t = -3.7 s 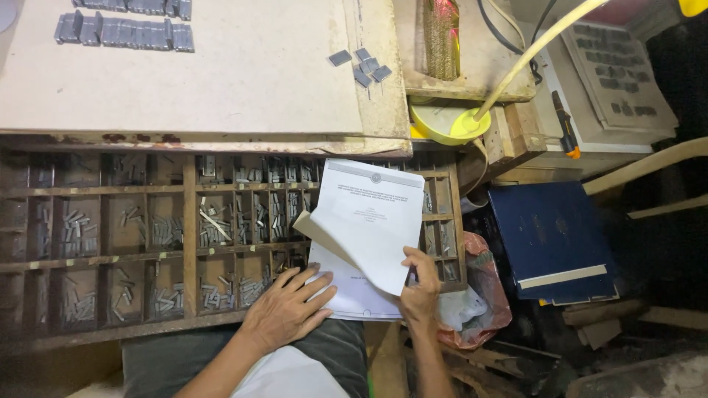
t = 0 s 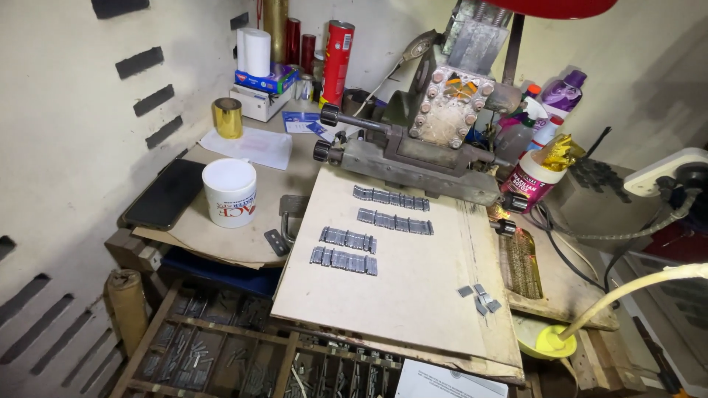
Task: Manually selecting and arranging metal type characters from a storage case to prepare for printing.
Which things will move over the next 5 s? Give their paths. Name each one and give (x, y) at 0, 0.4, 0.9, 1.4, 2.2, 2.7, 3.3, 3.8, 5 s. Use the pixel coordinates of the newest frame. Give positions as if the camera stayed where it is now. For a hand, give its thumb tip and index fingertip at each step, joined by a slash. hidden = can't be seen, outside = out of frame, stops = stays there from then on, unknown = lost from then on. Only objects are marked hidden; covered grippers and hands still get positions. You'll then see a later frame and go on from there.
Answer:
stack of printed white paper sheets: (451, 385) outside outside outside outside stops
long row of metal type: (391, 198) (391, 198) (391, 198) (391, 198) (391, 198) (391, 198) (391, 198) (391, 198) (386, 215)
left hand: outside/(378, 395) outside outside outside unknown
right hand: (453, 390)/(451, 382) outside outside outside (546, 396)/(546, 386) (442, 264)/(439, 220) (419, 252)/(413, 217) (442, 229)/(430, 212) (429, 232)/(417, 209)

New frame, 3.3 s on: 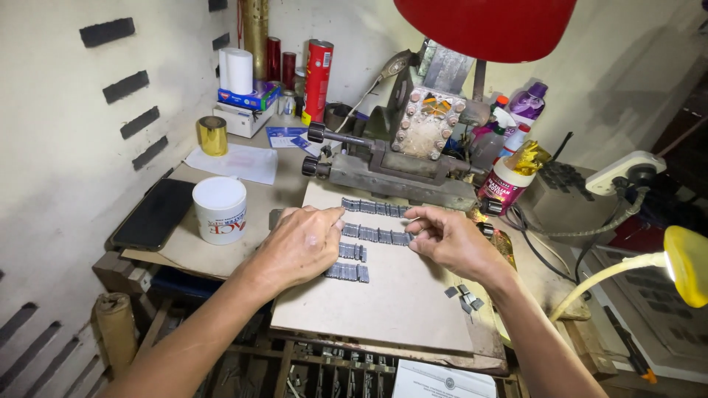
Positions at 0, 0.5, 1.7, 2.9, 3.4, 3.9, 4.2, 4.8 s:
stack of printed white paper sheets: (445, 383) (445, 383) (445, 383) (445, 383) (445, 383) (445, 383) outside outside
left hand: (330, 225)/(342, 221) (320, 211)/(338, 197) (338, 207)/(353, 211) (345, 216)/(344, 213) unknown
right hand: (412, 248)/(404, 217) (431, 226)/(419, 211) (419, 230)/(407, 209) (408, 229)/(405, 223) (416, 226)/(422, 248) (506, 268)/(495, 257) (499, 392)/(496, 374) outside

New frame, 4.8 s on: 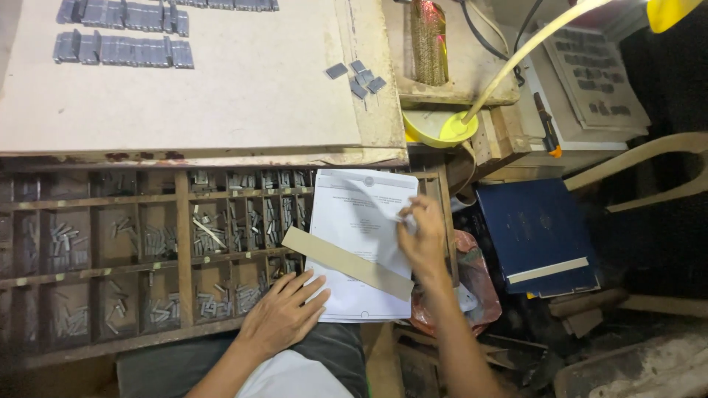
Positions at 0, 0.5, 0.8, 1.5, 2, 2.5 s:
beige cardboard strip: (347, 264) (316, 252) (305, 247) (302, 245) (297, 244) (296, 243)
right hand: (402, 221)/(401, 216) (374, 278)/(368, 269) (369, 280)/(370, 274) stops

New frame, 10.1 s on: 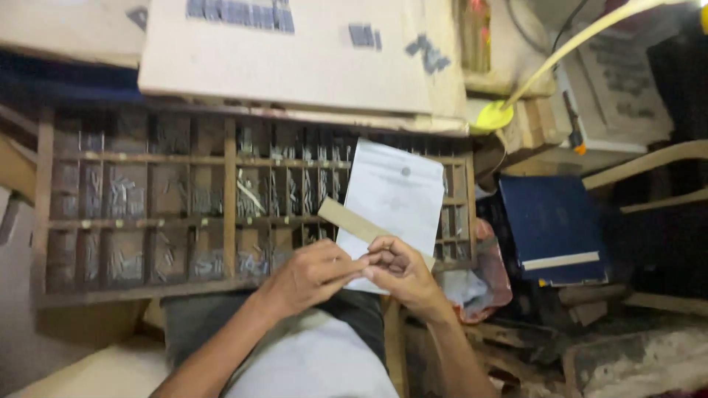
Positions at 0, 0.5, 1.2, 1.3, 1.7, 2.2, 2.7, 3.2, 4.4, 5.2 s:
stack of printed white paper sheets: (392, 212) (392, 212) (411, 210) (405, 209) (410, 209) (404, 211) (399, 213) (389, 210) (386, 216) (381, 213)
beige cardboard strip: (371, 232) (371, 232) (371, 232) (375, 233) (375, 235) (377, 234) (377, 233) (368, 230) (367, 236) (316, 213)
left hand: (355, 274)/(358, 270) (351, 268)/(361, 259) (369, 285)/(380, 252) (371, 294)/(387, 247) (375, 298)/(393, 245) (376, 297)/(394, 245) (372, 294)/(393, 246) (367, 290)/(388, 246) (363, 296)/(387, 251) (362, 294)/(377, 258)
right hand: (364, 270)/(369, 248) (364, 270)/(362, 256) (402, 271)/(398, 274) (427, 273)/(426, 274) (441, 270)/(441, 272) (435, 268)/(435, 269) (433, 267)/(434, 268) (426, 262)/(426, 262) (429, 196)/(432, 182) (410, 246)/(404, 242)

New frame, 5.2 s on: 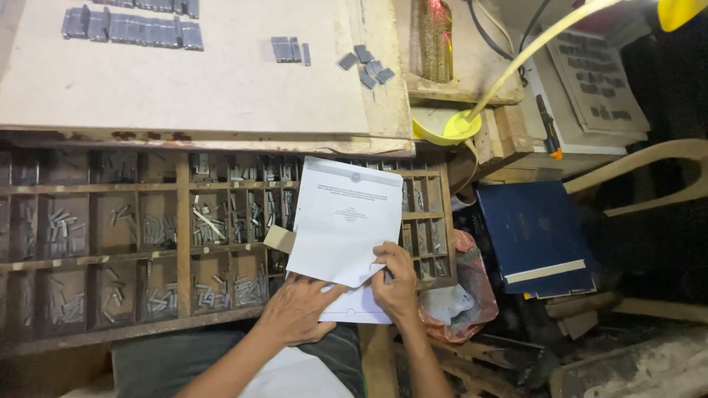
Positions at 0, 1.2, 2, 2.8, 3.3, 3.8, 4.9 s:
stack of printed white paper sheets: (347, 237) (347, 238) (347, 238) (345, 216) stops
beige cardboard strip: (280, 239) (279, 239) (279, 239) (345, 242) (327, 254) (327, 254) hidden
short block of metal type: (288, 50) (288, 50) (288, 50) (288, 50) (288, 50) (274, 48) (260, 219)
left hand: (333, 323)/(348, 283) (332, 323)/(348, 278) (333, 323)/(349, 279) (354, 268)/(367, 255) (330, 291)/(327, 252) (242, 262)/(234, 250) (239, 239)/(240, 201)
right hand: (382, 269)/(376, 265) (382, 270)/(375, 268) (382, 270)/(375, 268) (442, 184)/(448, 172) (293, 73)/(288, 55) (198, 48)/outside (213, 243)/(229, 220)

